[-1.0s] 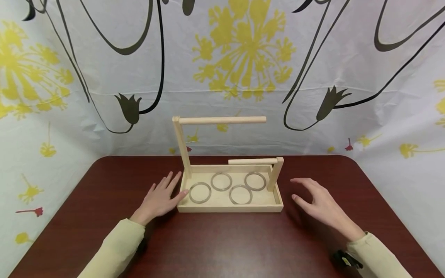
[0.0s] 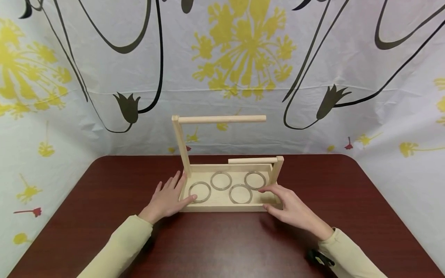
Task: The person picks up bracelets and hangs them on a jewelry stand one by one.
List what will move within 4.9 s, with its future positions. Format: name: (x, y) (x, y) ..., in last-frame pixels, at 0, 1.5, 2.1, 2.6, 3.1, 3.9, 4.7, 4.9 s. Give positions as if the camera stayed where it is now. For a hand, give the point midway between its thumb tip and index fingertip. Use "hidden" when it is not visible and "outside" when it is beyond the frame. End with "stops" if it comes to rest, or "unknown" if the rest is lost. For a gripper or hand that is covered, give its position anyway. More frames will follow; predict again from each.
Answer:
right hand: (265, 198) (241, 195) (237, 193) (237, 191) (237, 191) (240, 193) (236, 192) (233, 196)

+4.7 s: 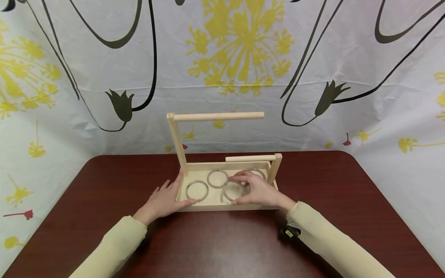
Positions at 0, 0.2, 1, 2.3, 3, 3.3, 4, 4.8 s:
translucent pale pink bangle: (234, 192) (233, 194) (227, 197) (259, 170) (273, 154) (277, 144) (276, 134) (262, 117)
right hand: (234, 191) (231, 195) (226, 198) (263, 170) (276, 153) (281, 143) (282, 132) (266, 115)

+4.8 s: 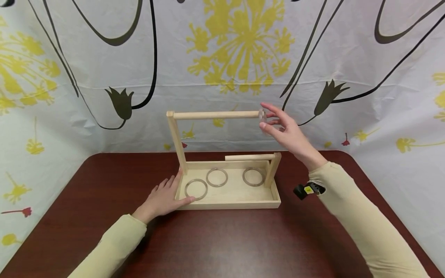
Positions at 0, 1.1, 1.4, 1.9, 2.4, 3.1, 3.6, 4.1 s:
translucent pale pink bangle: (262, 117) (246, 118) (243, 118) (237, 120) (232, 121) (220, 121) (210, 120) (202, 121)
right hand: (266, 115) (249, 116) (246, 117) (240, 118) (234, 118) (222, 118) (213, 118) (204, 118)

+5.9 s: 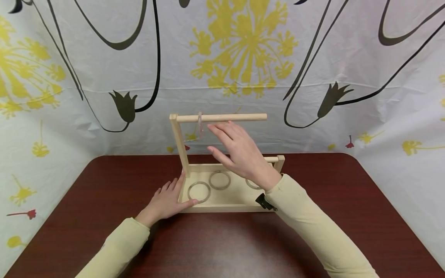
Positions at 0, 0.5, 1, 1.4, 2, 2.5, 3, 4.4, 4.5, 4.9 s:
right hand: (212, 136) (212, 148) (210, 161) (208, 169) (203, 183) (202, 186) (201, 186) (197, 191) stops

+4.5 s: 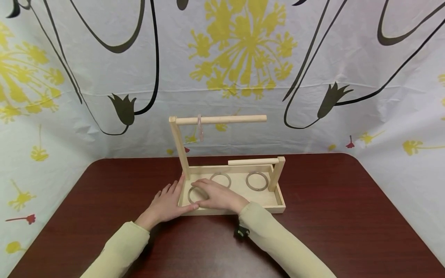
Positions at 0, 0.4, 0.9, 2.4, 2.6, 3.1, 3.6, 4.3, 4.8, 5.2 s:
translucent pale pink bangle: (200, 195) (200, 192) (201, 192) (202, 189) (202, 190) (203, 190) (203, 189) (212, 183) (229, 174) (239, 172)
right hand: (197, 194) (199, 194) (200, 192) (201, 187) (202, 188) (202, 189) (203, 188) (211, 182) (228, 172) (238, 171)

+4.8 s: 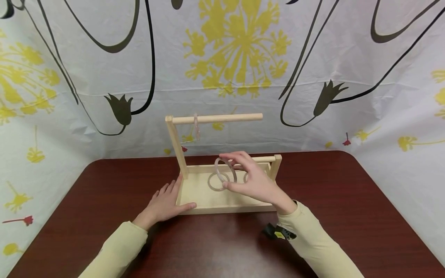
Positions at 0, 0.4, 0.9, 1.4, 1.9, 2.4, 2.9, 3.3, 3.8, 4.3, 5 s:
translucent pale pink bangle: (225, 171) (236, 170) (246, 168) (251, 162) (262, 153) (268, 138) (265, 127) (262, 124) (257, 124) (246, 123) (239, 123)
right hand: (225, 171) (235, 169) (245, 167) (251, 162) (263, 152) (268, 137) (266, 126) (264, 123) (259, 122) (249, 122) (242, 122)

